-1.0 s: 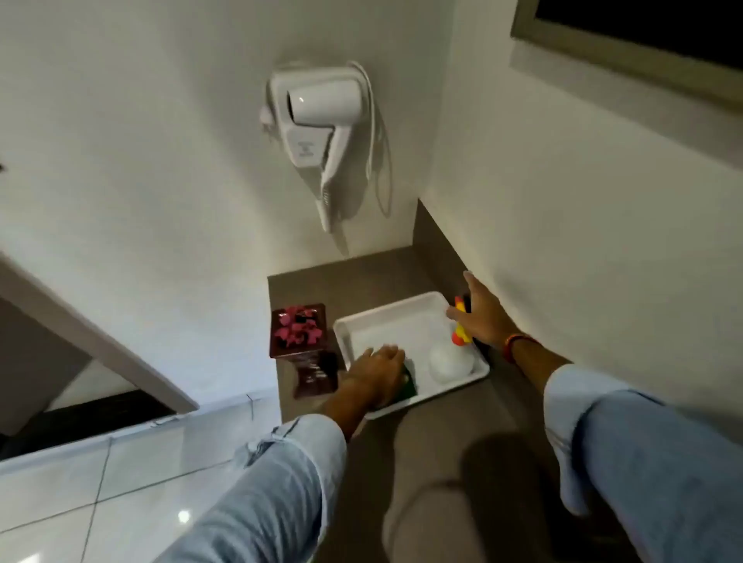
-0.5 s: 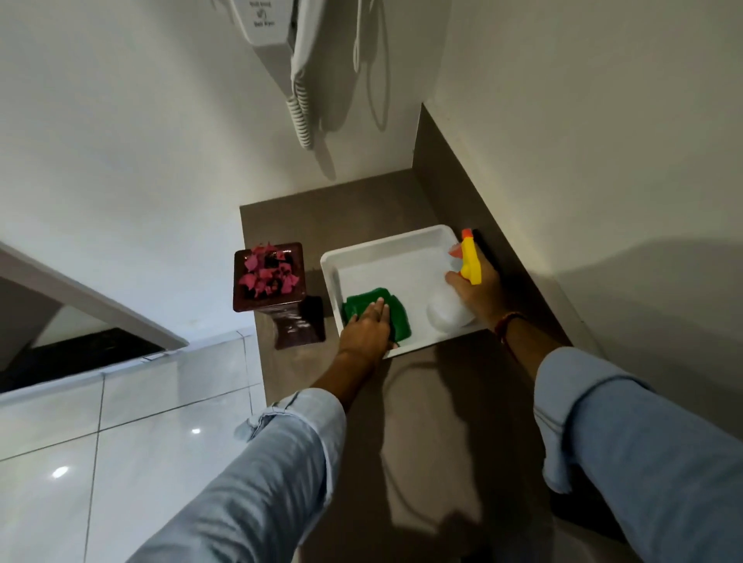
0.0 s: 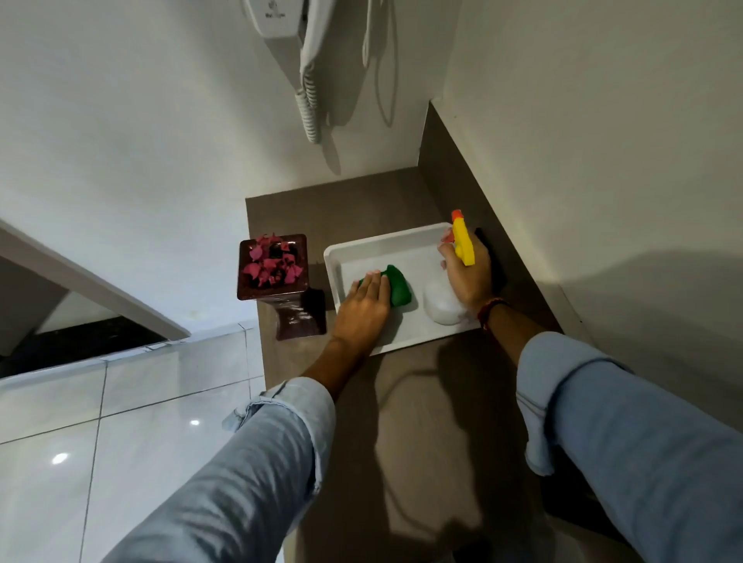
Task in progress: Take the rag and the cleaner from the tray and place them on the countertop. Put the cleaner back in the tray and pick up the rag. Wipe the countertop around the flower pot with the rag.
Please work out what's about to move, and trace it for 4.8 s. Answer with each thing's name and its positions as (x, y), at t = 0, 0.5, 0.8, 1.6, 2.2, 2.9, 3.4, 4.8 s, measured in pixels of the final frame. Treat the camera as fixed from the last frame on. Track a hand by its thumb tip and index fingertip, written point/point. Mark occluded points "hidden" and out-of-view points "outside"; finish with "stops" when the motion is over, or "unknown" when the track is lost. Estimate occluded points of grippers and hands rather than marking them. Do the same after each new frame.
green rag: (390, 289) (304, 365) (251, 407) (278, 385) (279, 360) (244, 336) (283, 314) (313, 344)
white spray bottle with yellow nozzle: (453, 282) (359, 427) (307, 521) (436, 347) (461, 300) (452, 278) stops
left hand: (381, 306)/(381, 273) (309, 386)/(297, 351) (255, 422)/(249, 408) (282, 399)/(267, 378) (283, 369)/(272, 360) (257, 347)/(247, 337) (300, 321)/(278, 310) (340, 345)/(309, 326)
right hand: (443, 245)/(451, 226) (345, 335)/(345, 343) (294, 390)/(304, 398) (420, 256)/(431, 224) (445, 259)/(464, 237) (296, 284)/(294, 217) (299, 292)/(290, 228) (301, 291)/(290, 228)

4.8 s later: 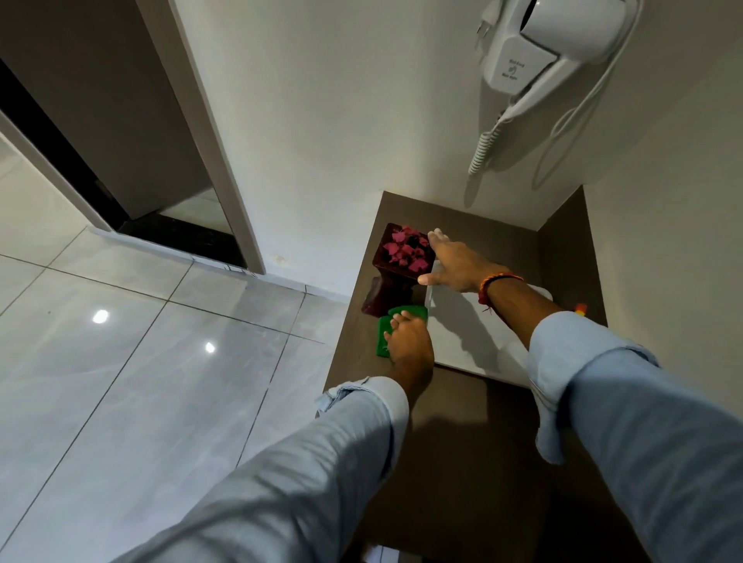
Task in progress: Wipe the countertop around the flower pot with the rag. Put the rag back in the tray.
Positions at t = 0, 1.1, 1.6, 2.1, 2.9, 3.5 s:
green rag: (397, 326) (383, 312) (384, 324) (358, 280) (435, 313) (480, 341)
left hand: (417, 339)/(398, 312) (407, 326)/(406, 301) (409, 344)/(407, 328) (366, 303)/(366, 267) (422, 334)/(434, 304) (476, 334)/(462, 324)
right hand: (421, 280)/(434, 230) (419, 280)/(434, 229) (419, 279)/(435, 229) (418, 278)/(434, 228) (484, 278)/(472, 314) (497, 332)/(486, 327)

